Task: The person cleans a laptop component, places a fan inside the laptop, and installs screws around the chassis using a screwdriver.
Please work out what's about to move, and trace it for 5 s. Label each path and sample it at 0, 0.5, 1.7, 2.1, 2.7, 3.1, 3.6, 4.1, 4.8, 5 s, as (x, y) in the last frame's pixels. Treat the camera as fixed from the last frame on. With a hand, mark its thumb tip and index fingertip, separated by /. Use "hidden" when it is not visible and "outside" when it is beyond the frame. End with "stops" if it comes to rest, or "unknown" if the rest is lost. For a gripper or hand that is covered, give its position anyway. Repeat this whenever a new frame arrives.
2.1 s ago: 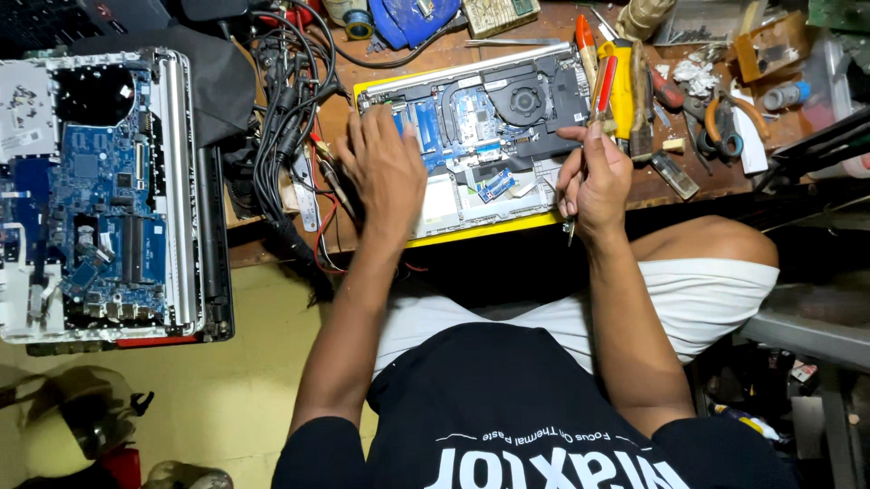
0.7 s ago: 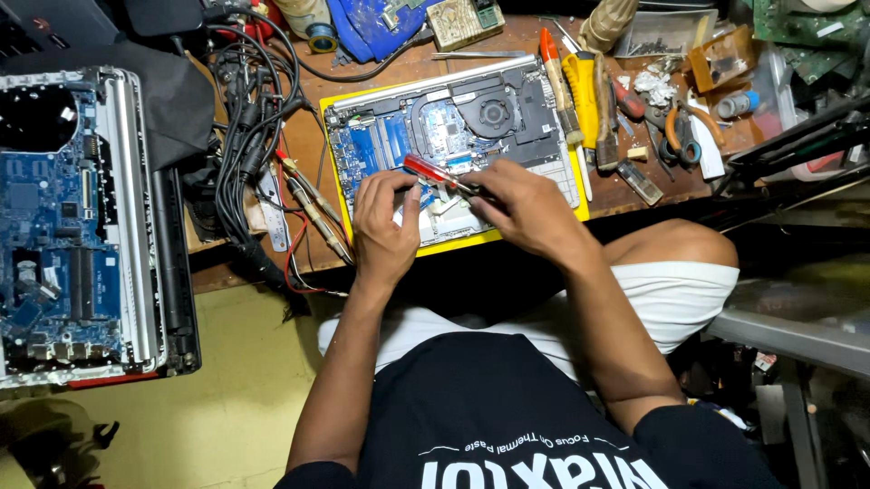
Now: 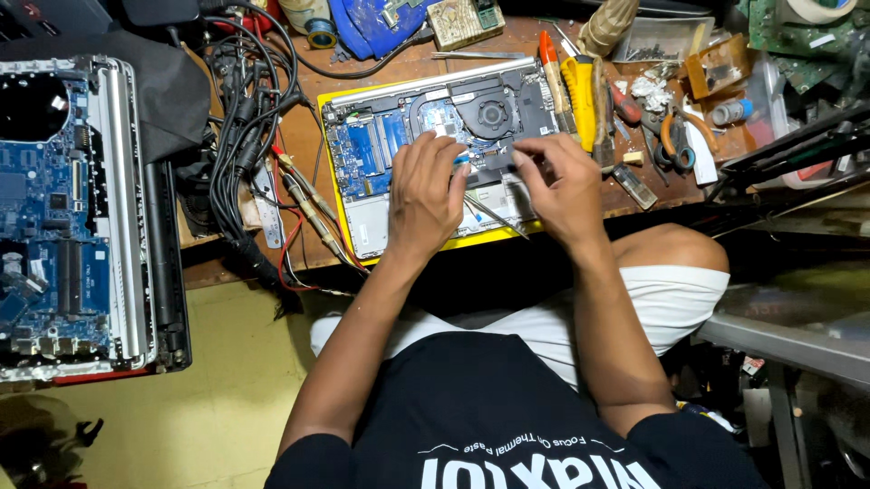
small green wireless card: hidden hidden hidden (532, 39) (490, 145) (463, 161) (458, 143) stops
left hand: (464, 167)/(462, 152) (460, 169)/(456, 158) (532, 141)/(536, 140) (443, 176)/(443, 165) stops
right hand: (513, 157)/(511, 146) (510, 156)/(507, 151) outside (531, 40)/(532, 28) (493, 143)/(496, 134) (475, 160)/(473, 143) (464, 147)/(463, 128) stops

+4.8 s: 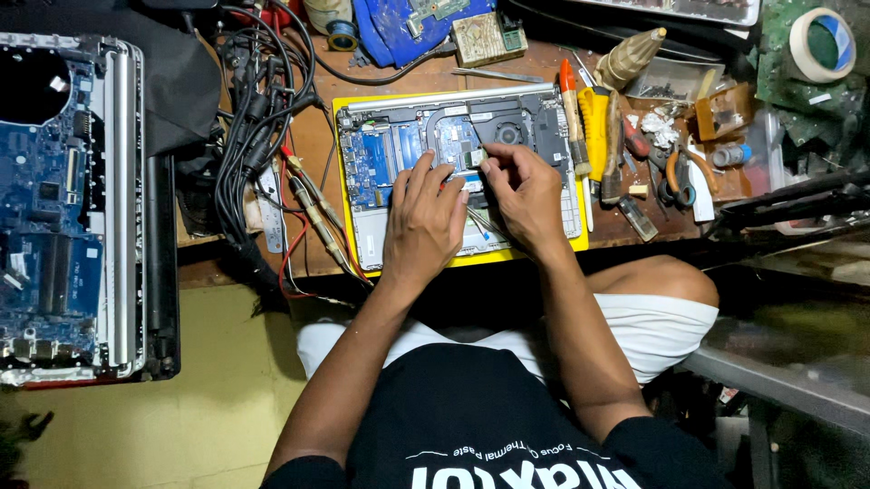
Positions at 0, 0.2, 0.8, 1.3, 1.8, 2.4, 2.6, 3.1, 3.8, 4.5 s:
red-handled screwdriver: (476, 217) (476, 217) (476, 217) (476, 217) (476, 217) (481, 220) (481, 208) (486, 125) (498, 156) (597, 173)
left hand: (465, 194)/(462, 185) (465, 194)/(462, 185) (467, 194)/(461, 184) (467, 193)/(461, 183) (466, 195)/(470, 165) (466, 193)/(471, 166) (465, 197)/(467, 159) (477, 205)/(476, 171) (481, 204)/(481, 176) (479, 200)/(490, 178)
right hand: (483, 163)/(484, 148) (484, 164)/(485, 147) (483, 165)/(484, 148) (483, 165)/(484, 149) (475, 172)/(483, 148) (494, 234)/(503, 229) (504, 228)/(508, 230) (492, 167)/(494, 156) (510, 182)/(501, 175) (549, 173)/(543, 168)

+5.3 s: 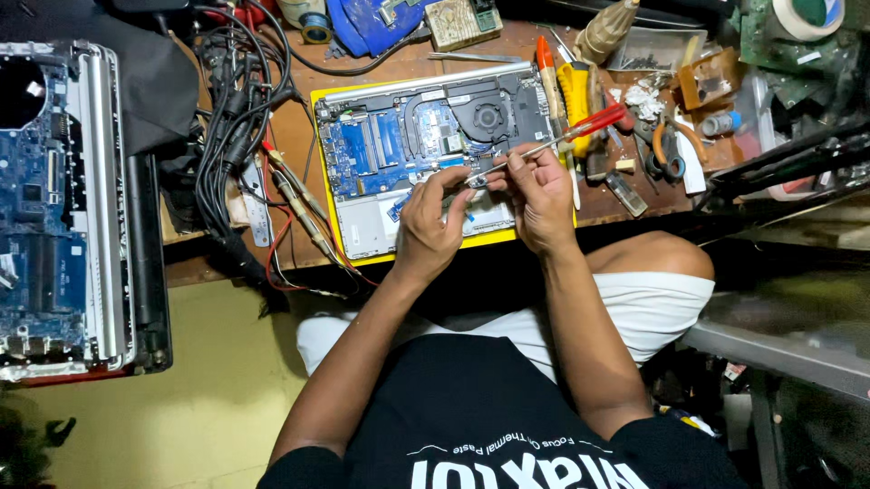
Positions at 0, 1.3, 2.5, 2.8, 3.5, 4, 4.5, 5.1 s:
red-handled screwdriver: (556, 140) (554, 139) (555, 144) (562, 147) (567, 159) (586, 162) (595, 186) (614, 154)
left hand: (471, 192)/(469, 170) (466, 191)/(464, 177) (468, 188)/(466, 176) (468, 184)/(468, 178) (447, 175)/(451, 170) (452, 159)/(459, 155) (449, 172)/(453, 168) (446, 163)/(455, 136)
right hand: (515, 158)/(513, 153) (512, 157)/(512, 158) (505, 160)/(507, 163) (506, 163)/(507, 166) (523, 159)/(521, 159) (536, 154)/(533, 152) (533, 173)/(531, 176) (564, 139)/(560, 137)

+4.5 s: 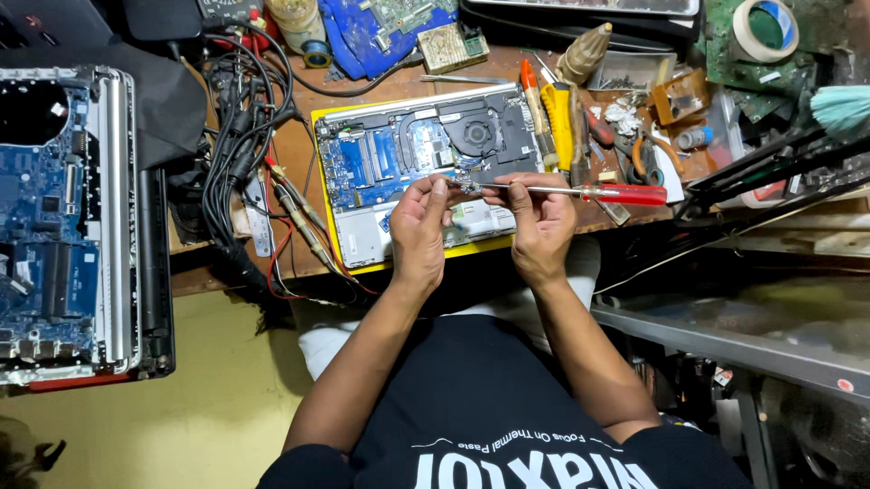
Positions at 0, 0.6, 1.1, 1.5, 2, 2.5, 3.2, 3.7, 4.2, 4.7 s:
red-handled screwdriver: (574, 192) (593, 163) (565, 137) (565, 136) (566, 134) (529, 113) (482, 113) (488, 102) (440, 95) (484, 97)
left hand: (441, 183)/(444, 179) (437, 174)/(445, 149) (437, 158)/(458, 156) (438, 156)/(454, 164) (439, 169)/(454, 164) (436, 169)/(452, 162) (436, 167)/(451, 167) (436, 168)/(448, 173) (438, 169)/(450, 173) (431, 176)/(450, 164)
right hand: (517, 182)/(516, 184) (546, 151)/(543, 150) (532, 123)/(528, 128) (529, 123)/(526, 127) (516, 129)/(512, 134) (488, 129)/(488, 135) (456, 131)/(461, 135) (445, 141)/(456, 140) (446, 132)/(441, 131) (456, 129)/(477, 102)

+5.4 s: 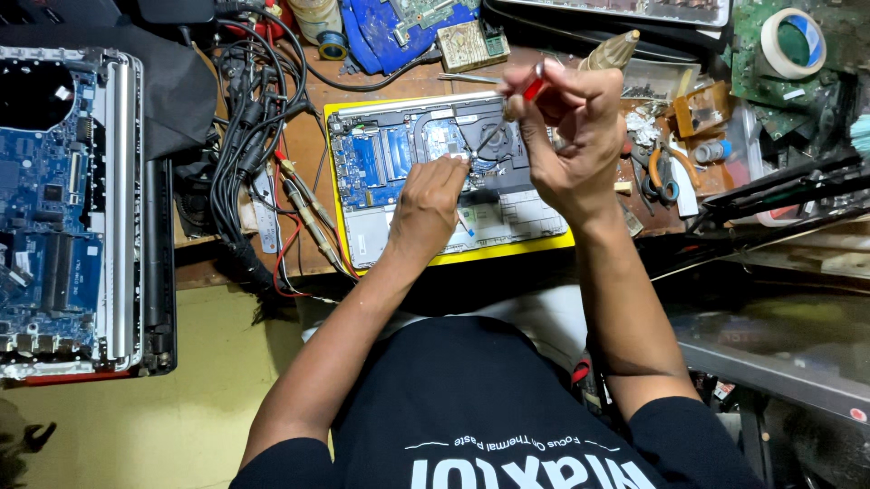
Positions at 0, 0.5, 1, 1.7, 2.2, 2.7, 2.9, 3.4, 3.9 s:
right hand: (523, 97)/(550, 73) (507, 94)/(553, 80) (512, 99)/(535, 75) (502, 106)/(538, 58) (482, 107)/(540, 64) (500, 99)/(540, 61) (512, 94)/(550, 55) (491, 100)/(531, 61) (487, 88)/(530, 40)

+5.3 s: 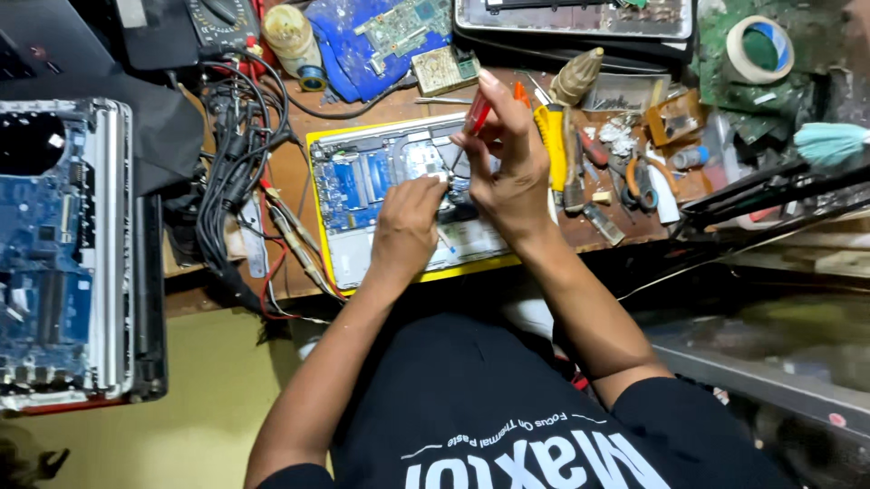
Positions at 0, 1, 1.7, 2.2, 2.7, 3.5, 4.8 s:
red-handled screwdriver: (472, 128) (503, 157) (487, 142) stops
left hand: (423, 215)/(444, 184) (434, 193)/(445, 173) (444, 179)/(444, 179) (451, 177)/(442, 181) (444, 181)/(440, 179) stops
right hand: (457, 132)/(488, 88) (512, 206)/(515, 189) (460, 189)/(462, 180) stops

